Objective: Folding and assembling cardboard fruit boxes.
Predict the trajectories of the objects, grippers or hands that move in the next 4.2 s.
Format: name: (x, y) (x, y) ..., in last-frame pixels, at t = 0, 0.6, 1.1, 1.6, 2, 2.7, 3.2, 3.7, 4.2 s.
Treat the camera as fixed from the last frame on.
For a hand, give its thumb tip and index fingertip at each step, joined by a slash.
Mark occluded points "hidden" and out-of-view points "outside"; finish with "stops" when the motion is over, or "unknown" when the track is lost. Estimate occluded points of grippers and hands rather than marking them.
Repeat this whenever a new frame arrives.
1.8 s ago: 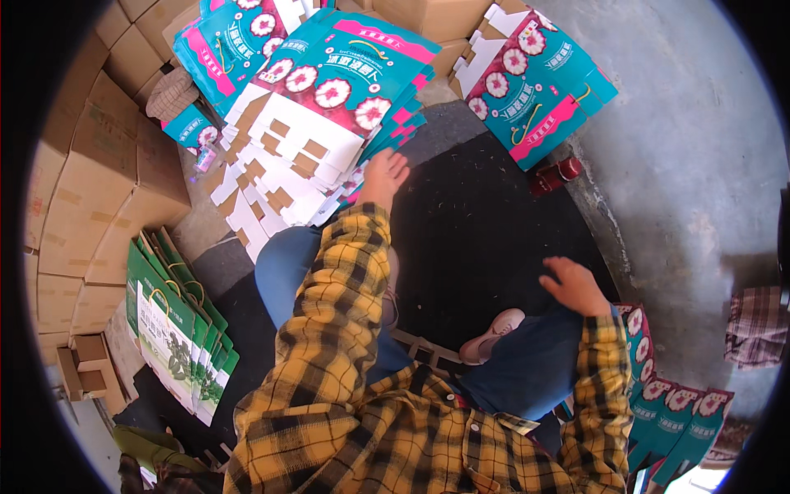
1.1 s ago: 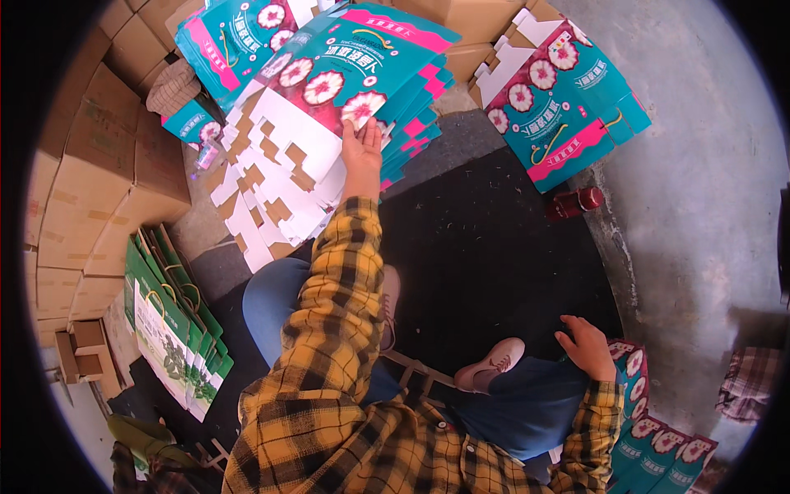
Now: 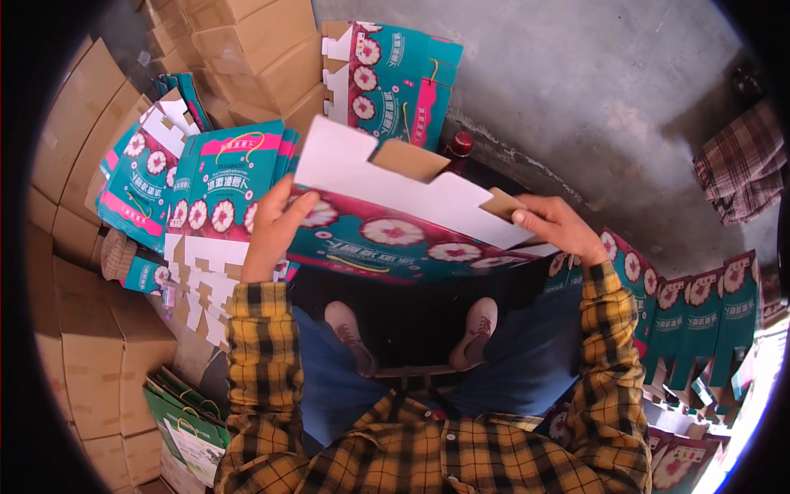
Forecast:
teal and pink fruit box: (405, 216) (434, 226) (450, 208) (450, 225) (455, 228) (460, 234) (473, 227) (453, 234) (437, 239)
left hand: (314, 191)/(318, 170) (439, 272)/(407, 207) (386, 269)/(399, 228) (413, 296)/(424, 248) unknown
right hand: (514, 214)/(505, 207) (456, 202)/(449, 216) (500, 169)/(493, 181) (493, 169)/(491, 179) (497, 158)/(497, 144) (484, 149)/(489, 138) (487, 128)/(487, 131) (466, 175)/(473, 148) (487, 189)/(501, 179)

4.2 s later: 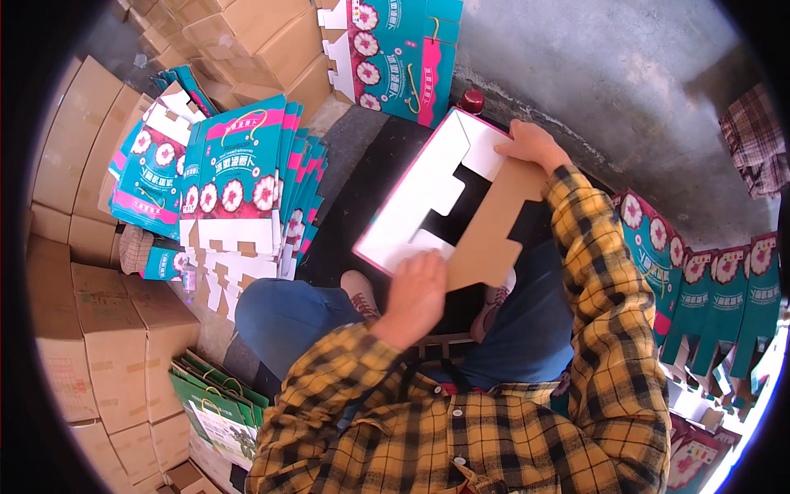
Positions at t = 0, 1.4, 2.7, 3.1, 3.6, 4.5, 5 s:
teal and pink fruit box: (447, 200) (422, 214) (433, 210) (443, 219) (446, 215) (449, 224) (437, 225)
left hand: (436, 282)/(438, 258) (395, 253)/(370, 223) (324, 243)/(349, 234) (379, 239)/(376, 236) (394, 243)/(378, 240) (405, 258)/(362, 225) (392, 254)/(369, 230)
right hand: (497, 145)/(513, 134) (474, 190)/(476, 173) (514, 142)/(492, 148) (500, 185)/(506, 178) (490, 136)/(495, 154) (504, 183)/(517, 159) (501, 219)/(503, 190)

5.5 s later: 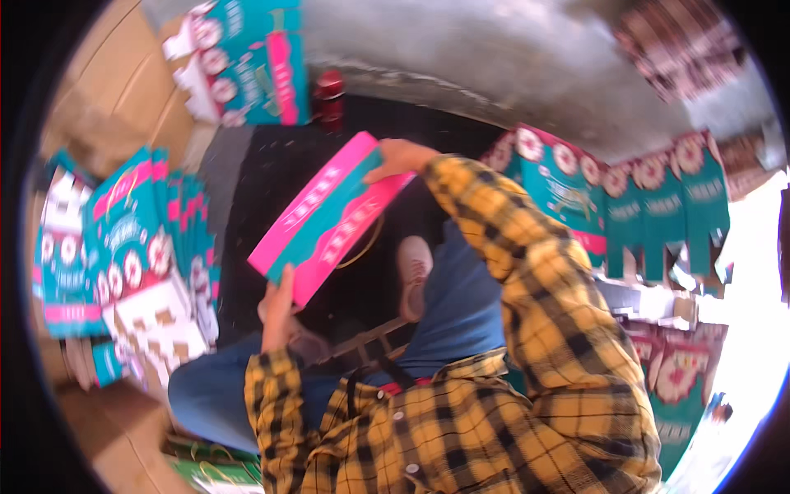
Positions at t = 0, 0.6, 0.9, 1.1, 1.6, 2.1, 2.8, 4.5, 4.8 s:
teal and pink fruit box: (331, 220) (594, 127) (580, 192) (576, 184) (571, 180) stops
teal and pink fruit box: (130, 253) (130, 253) (130, 253) (130, 253) (130, 253) (130, 253) (126, 283) (255, 223) (268, 215)
left hand: (289, 263)/(288, 266) (538, 202)/(534, 145) (548, 254)/(541, 198) (558, 244)/(542, 190) (522, 251)/(527, 206) (426, 411)/(428, 378) (171, 272)/(174, 264) (159, 222)/(156, 199) (184, 206)/(146, 185)
right hand: (367, 180)/(380, 156) (666, 203)/(661, 189) (627, 245)/(628, 244) (610, 245)/(626, 252) (596, 272)/(613, 271) (427, 246)/(442, 193) (342, 241)/(324, 219) (411, 140)/(406, 100) (340, 186)/(359, 189)

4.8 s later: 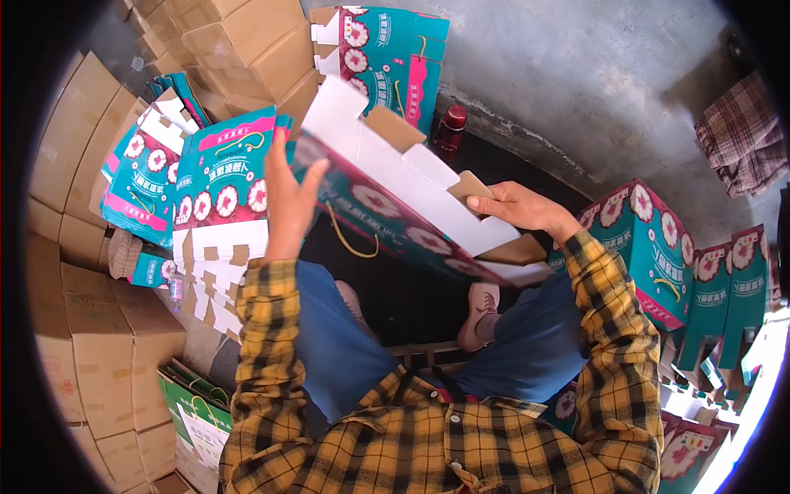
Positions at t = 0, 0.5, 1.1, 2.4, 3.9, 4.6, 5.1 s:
teal and pink fruit box: (407, 198) (435, 204) (448, 194) (459, 210) (402, 227) (424, 263) (394, 196)
left hand: (329, 163)/(297, 132) (424, 208)/(394, 164) (399, 273)/(402, 226) (440, 275)/(435, 249) (405, 278)/(389, 253) (338, 267)/(353, 263) (305, 254)/(318, 232)
right hand: (469, 197)/(476, 208) (450, 155)/(438, 168) (489, 130)/(492, 145) (488, 150)/(488, 163) (456, 235)/(446, 204) (482, 167)/(471, 190) (519, 139)/(490, 157)

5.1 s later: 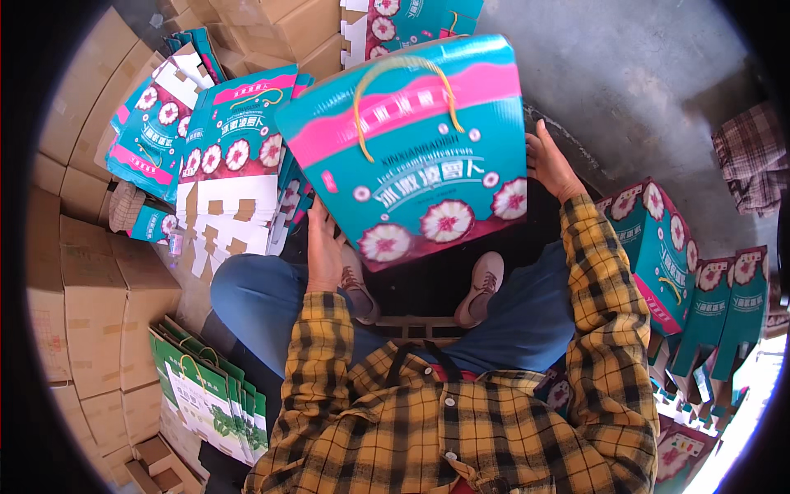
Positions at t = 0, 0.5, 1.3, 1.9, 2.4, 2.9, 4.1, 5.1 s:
teal and pink fruit box: (413, 154) (436, 200) (456, 228) (456, 231) (446, 238) (461, 231) (714, 267) (706, 280)
left hand: (313, 205)/(329, 186) (365, 237)/(366, 227) (410, 254)/(395, 249) (396, 254)/(391, 237) (411, 265)/(370, 233) (393, 249)/(390, 249) (648, 277)/(660, 227) (654, 302)/(665, 246)
right hand: (545, 116)/(512, 133) (524, 147)/(513, 163) (508, 157)/(511, 181) (500, 213)/(514, 175) (508, 221)/(511, 209) (498, 204)/(518, 180) (698, 332)/(700, 334) (674, 350)/(676, 345)

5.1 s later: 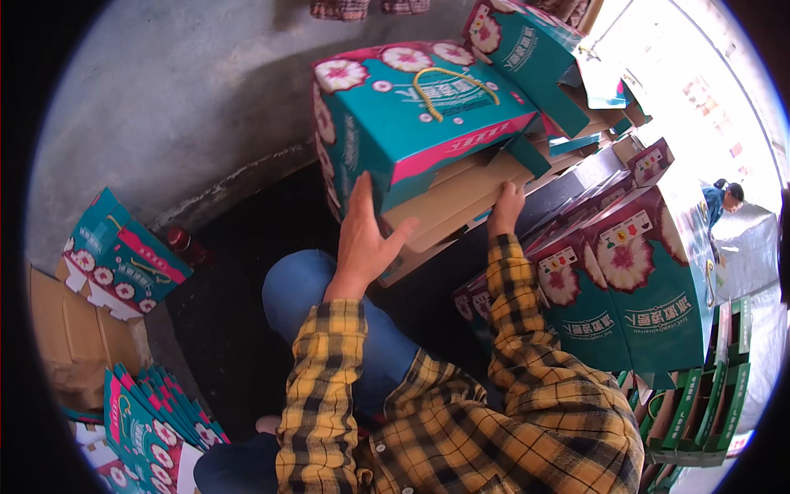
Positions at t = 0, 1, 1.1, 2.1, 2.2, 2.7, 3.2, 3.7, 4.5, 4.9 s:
teal and pink fruit box: (426, 136) (397, 145) stops
teal and pink fruit box: (151, 445) (151, 445) (151, 445) (151, 445) (151, 445) (151, 445) (151, 445) (151, 445) (162, 465) (153, 479)
stack of nested teal boxes: (599, 278) (599, 278) (541, 279) (585, 291) (564, 285) (550, 289) (550, 289) hidden hidden hidden
left hand: (412, 216)/(362, 169) (326, 358)/(308, 333) (328, 358)/(309, 333) (317, 380)/(305, 357) (311, 386)/(297, 363) (325, 376)/(307, 354) (351, 415)/(331, 390) (199, 447)/(199, 441) (188, 458)/(188, 443) (173, 478)/(172, 471)
right hand: (508, 176)/(505, 169) (472, 315)/(474, 322) (478, 314)/(480, 322) (536, 285)/(530, 302) (537, 280)/(529, 295) (526, 271)/(517, 282) (380, 324)/(366, 330) (233, 370)/(211, 370) (235, 368)/(216, 364) (241, 362)/(221, 356)

